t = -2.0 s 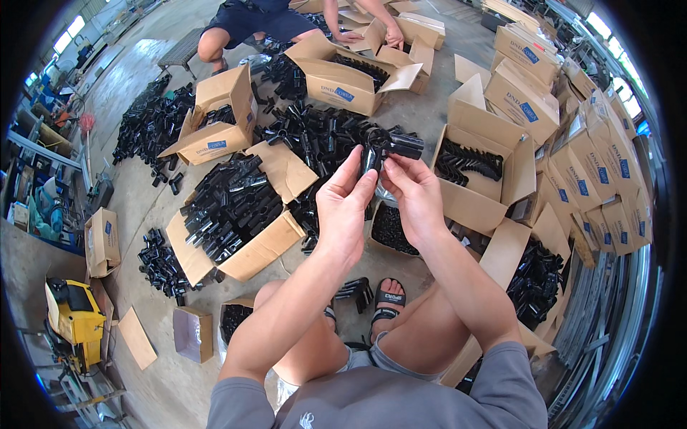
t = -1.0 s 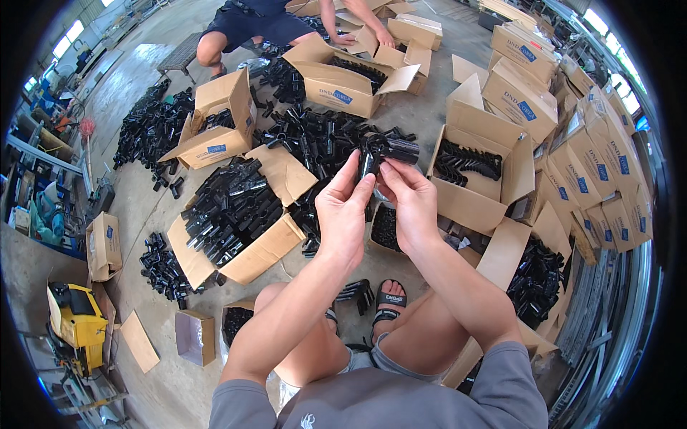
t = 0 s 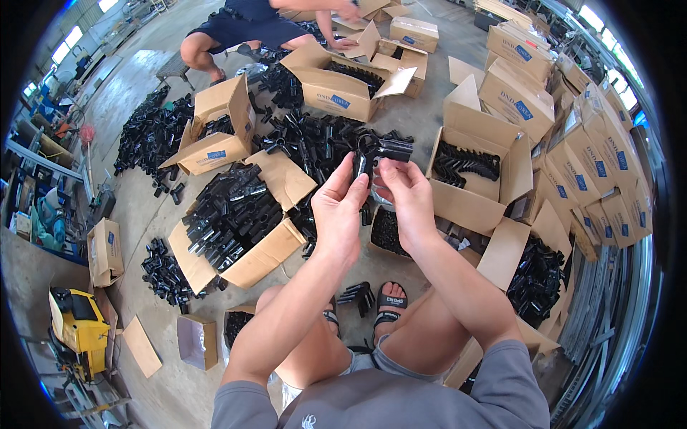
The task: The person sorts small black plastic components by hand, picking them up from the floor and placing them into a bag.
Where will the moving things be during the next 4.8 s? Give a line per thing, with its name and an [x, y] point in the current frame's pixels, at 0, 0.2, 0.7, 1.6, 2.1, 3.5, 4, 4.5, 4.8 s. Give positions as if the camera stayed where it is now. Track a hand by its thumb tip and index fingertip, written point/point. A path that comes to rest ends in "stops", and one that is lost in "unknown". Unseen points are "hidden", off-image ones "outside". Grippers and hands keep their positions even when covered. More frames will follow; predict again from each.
black metal elbow pipe joint: [375, 148] [379, 150] [392, 166] [377, 172] [408, 163] [367, 298] hidden hidden hidden
black metal pipe joint clamp: hidden hidden hidden hidden hidden hidden hidden [366, 279] [363, 231]
black metal joint half shell: hidden hidden hidden hidden hidden hidden hidden [347, 233] [407, 211]
left hand: [365, 177]/[353, 154] [370, 176]/[358, 152] [377, 183]/[373, 162] [375, 182]/[374, 164] [397, 197]/[385, 165] [362, 289]/[365, 281] [363, 295]/[365, 284] [358, 277]/[356, 273] [358, 231]/[360, 225]
right hand: [385, 161]/[382, 160] [403, 149]/[392, 150] [411, 155]/[404, 159] [389, 172]/[392, 165] [403, 158]/[395, 156] [438, 284]/[438, 283] [349, 259]/[348, 254] [352, 235]/[349, 228] [407, 196]/[407, 196]

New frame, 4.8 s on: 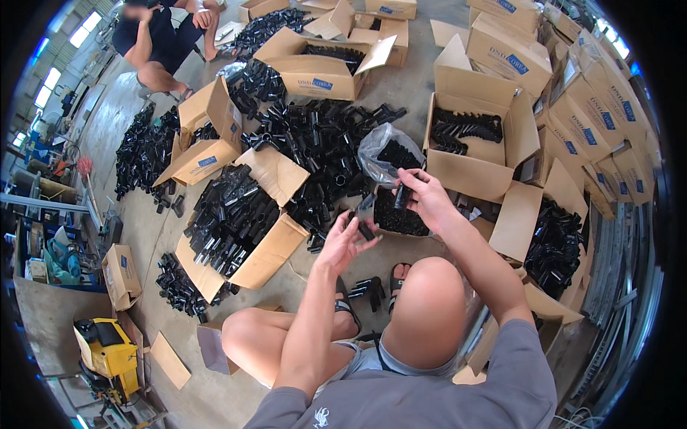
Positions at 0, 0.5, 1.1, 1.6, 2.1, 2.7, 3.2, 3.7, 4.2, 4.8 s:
black metal pipe joint clamp: [362, 218] [369, 160] [361, 171] [372, 167] [362, 158] [364, 158] [357, 153] [318, 148] [329, 154] [326, 154]
black metal joint half shell: [405, 191] [395, 172] [377, 187] hidden hidden hidden hidden hidden hidden hidden
left hand: [356, 219]/[359, 211] [373, 170]/[365, 159] [350, 195]/[353, 173] [369, 199]/[371, 184] [361, 197]/[358, 170] [367, 203]/[361, 168] [356, 190]/[356, 170] [317, 175]/[312, 157] [325, 179]/[318, 159] [318, 181]/[311, 157]
right hand: [402, 175]/[402, 174] [393, 144]/[390, 133] [375, 158]/[365, 141] [380, 159]/[386, 109] [374, 164]/[374, 143] [377, 162]/[375, 145] [391, 136]/[383, 126] [403, 155]/[403, 153] [387, 167]/[390, 166] [397, 139]/[393, 136]

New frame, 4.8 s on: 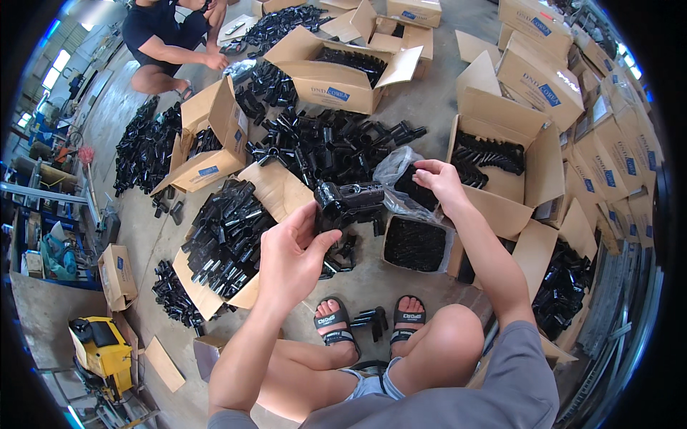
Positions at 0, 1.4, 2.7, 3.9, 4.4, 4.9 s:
black metal pipe joint clamp: [343, 203] [349, 246] [358, 246] [374, 261] [327, 236] [321, 234]
left hand: [332, 236]/[325, 204] [348, 276]/[333, 235] [353, 276]/[339, 231] [358, 282]/[363, 226] [315, 261]/[311, 204] [304, 264]/[296, 204]
right hand: [418, 171]/[415, 167] [392, 240]/[393, 228] [397, 256]/[399, 238] [448, 185]/[442, 183] [422, 253]/[423, 247] [421, 251]/[422, 243]

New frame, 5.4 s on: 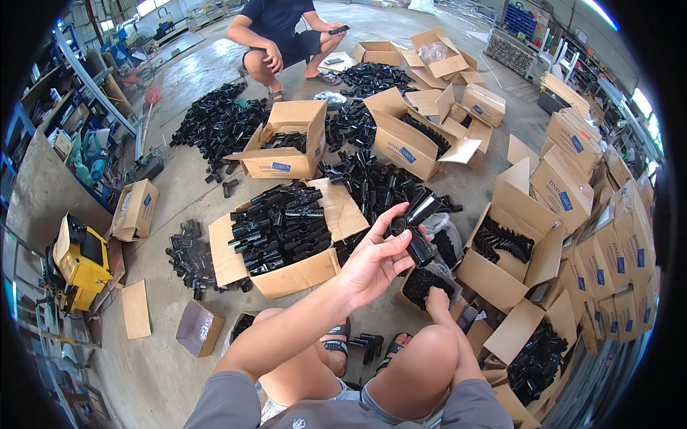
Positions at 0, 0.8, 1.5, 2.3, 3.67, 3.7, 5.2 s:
black metal pipe joint clamp: [414, 221] [404, 211] [413, 217] [415, 221] [418, 221] [418, 221] [413, 213]
left hand: [405, 232]/[404, 204] [395, 221]/[389, 194] [411, 237]/[399, 198] [411, 233]/[405, 206] [408, 231]/[403, 206] [407, 231]/[402, 207] [403, 229]/[401, 203]
right hand: [427, 298]/[431, 295] [448, 219]/[445, 208] [421, 224]/[427, 217] [425, 224]/[429, 218] [426, 227]/[426, 224] [427, 227]/[426, 224] [420, 234]/[425, 234]

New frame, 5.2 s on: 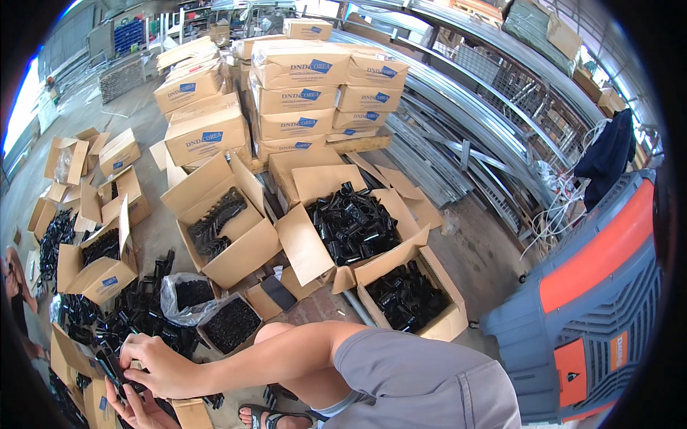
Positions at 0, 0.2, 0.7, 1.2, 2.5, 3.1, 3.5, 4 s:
black metal pipe joint clamp: [114, 370] [111, 367] [117, 367] [118, 372] [129, 379] [135, 369] [122, 376] [107, 389]
left hand: [126, 385]/[107, 373] [124, 383]/[106, 371] [131, 384]/[110, 370] [119, 386]/[105, 372] [132, 391]/[112, 371] [142, 380]/[123, 366] [130, 394]/[108, 371] [105, 419]/[88, 384]
right hand: [131, 372]/[132, 367] [131, 371]/[132, 368] [138, 373]/[139, 369] [144, 388]/[134, 364] [182, 275]/[183, 276] [196, 297]/[197, 292] [159, 290]/[158, 289] [130, 379]/[122, 370]

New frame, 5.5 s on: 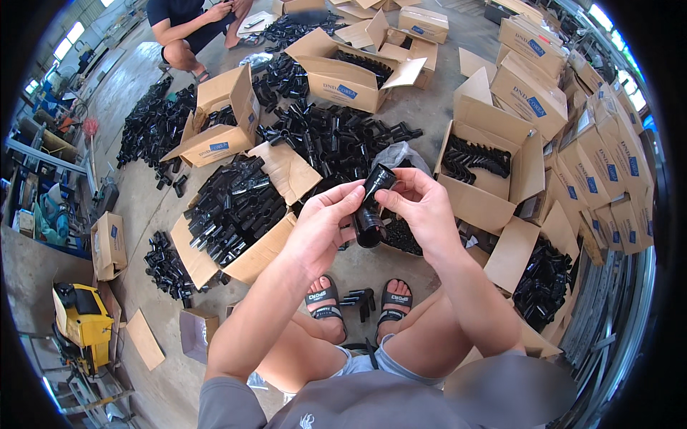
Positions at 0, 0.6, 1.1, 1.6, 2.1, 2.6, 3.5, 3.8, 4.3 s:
black metal pipe joint clamp: [370, 204] [362, 194] [341, 180] [322, 168] [349, 168] [355, 168] stops
left hand: [359, 189]/[370, 184] [348, 179]/[356, 173] [326, 170]/[331, 161] [303, 160]/[309, 147] [341, 172]/[333, 144] [347, 172]/[337, 143] unknown
right hand: [380, 191]/[382, 181] [404, 241]/[407, 234] [412, 233]/[410, 231] [378, 168]/[367, 152] [362, 174]/[358, 164] [369, 172]/[366, 163] [366, 176]/[362, 166] stops

